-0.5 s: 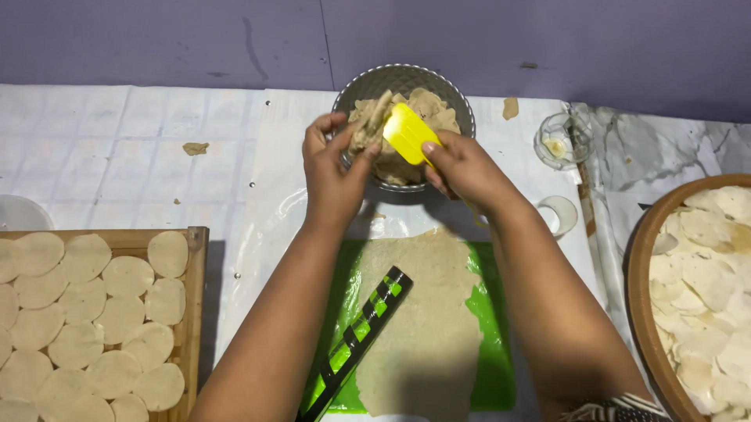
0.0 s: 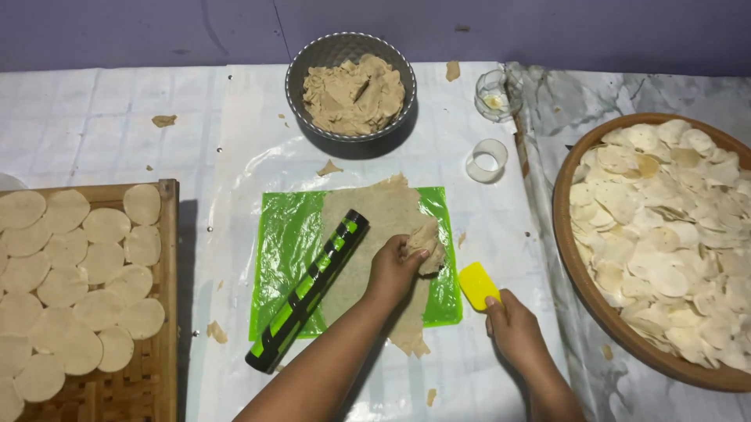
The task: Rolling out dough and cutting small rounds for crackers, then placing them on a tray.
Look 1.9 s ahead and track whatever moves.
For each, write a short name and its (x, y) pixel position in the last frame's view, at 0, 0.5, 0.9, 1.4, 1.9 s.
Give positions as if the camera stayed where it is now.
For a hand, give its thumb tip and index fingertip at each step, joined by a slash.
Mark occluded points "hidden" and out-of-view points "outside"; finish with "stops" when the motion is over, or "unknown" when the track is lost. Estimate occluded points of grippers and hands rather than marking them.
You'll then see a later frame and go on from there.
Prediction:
yellow plastic spatula: (481, 290) (492, 350) (503, 335) stops
green and black rolling pin: (307, 291) (307, 291) (311, 295) (407, 255) (429, 251)
small lump of dough: (425, 245) (439, 267) stops
left hand: (424, 256)/(417, 245) (408, 306)/(388, 272) (302, 361)/(274, 342) (377, 296)/(373, 264) (396, 242)/(388, 225)
right hand: (493, 302)/(491, 317) (503, 405)/(509, 365) (506, 412)/(515, 367) (454, 244)/(467, 249) (473, 234)/(479, 243)

